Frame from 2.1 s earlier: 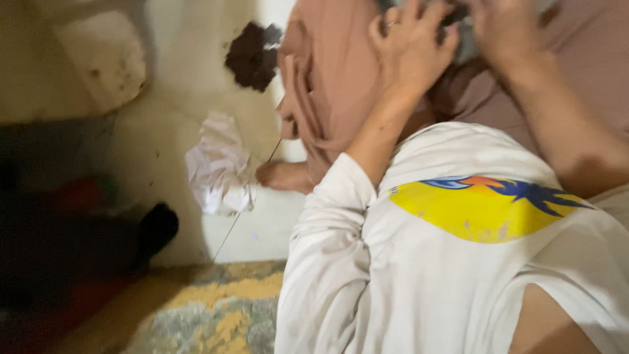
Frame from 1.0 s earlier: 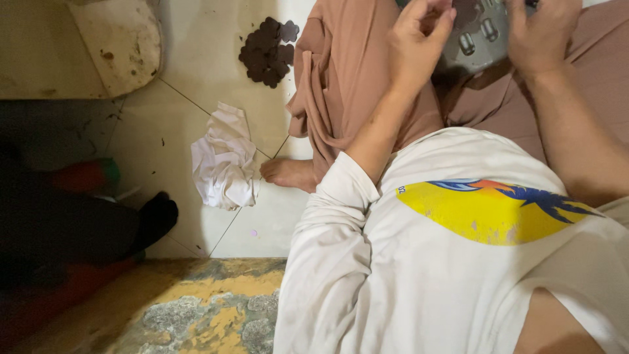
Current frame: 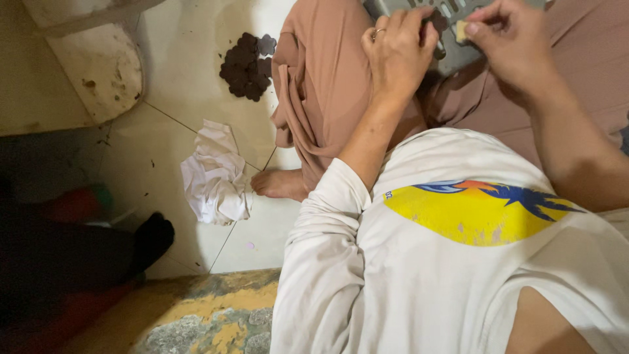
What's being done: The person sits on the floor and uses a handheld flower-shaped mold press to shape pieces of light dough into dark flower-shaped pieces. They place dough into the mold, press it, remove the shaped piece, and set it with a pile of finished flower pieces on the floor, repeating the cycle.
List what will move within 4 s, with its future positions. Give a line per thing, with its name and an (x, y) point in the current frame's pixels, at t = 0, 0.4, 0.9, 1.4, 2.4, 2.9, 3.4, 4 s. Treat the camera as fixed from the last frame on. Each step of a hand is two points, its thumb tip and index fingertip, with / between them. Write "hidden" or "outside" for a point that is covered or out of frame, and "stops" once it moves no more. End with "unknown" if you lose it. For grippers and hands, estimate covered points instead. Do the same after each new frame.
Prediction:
dark brown flower-shaped piece: (435, 22) (437, 25) (438, 29) (436, 32) (487, 69) (499, 73) (499, 76) (494, 86)
small pale yellow lump: (462, 31) (463, 28) (464, 22) (475, 30) (506, 53) hidden hidden (555, 73)
left hand: (430, 22)/(427, 9) (428, 27)/(422, 25) (431, 30)/(418, 36) (429, 30)/(416, 35) (461, 70)/(455, 64) (510, 94)/(502, 68) (512, 94)/(507, 70) (512, 106)/(504, 48)
right hand: (467, 31)/(470, 25) (438, 22)/(438, 16) (470, 23)/(472, 11) (459, 34)/(458, 29) (521, 47)/(504, 35) (532, 69)/(536, 70) (547, 71)/(532, 81) (538, 73)/(522, 82)

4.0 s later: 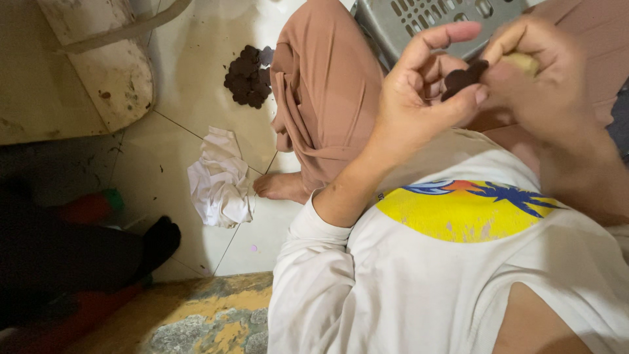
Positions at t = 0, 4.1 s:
grey plastic basket: (437, 15) outside
dark brown flower-shaped piece: (464, 79) outside
left hand: (482, 97)/(470, 42) outside
right hand: (503, 64)/(493, 75) outside

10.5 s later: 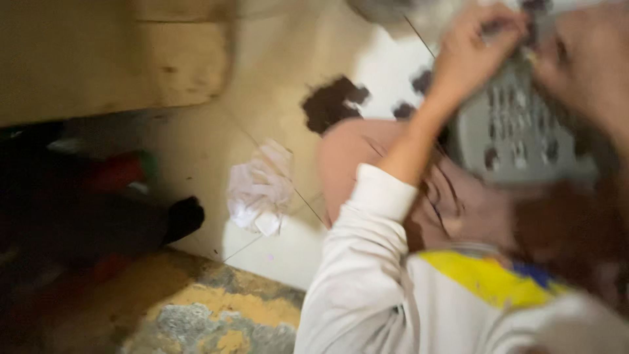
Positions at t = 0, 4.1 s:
left hand: (516, 30)/(514, 23) (513, 44)/(508, 33)

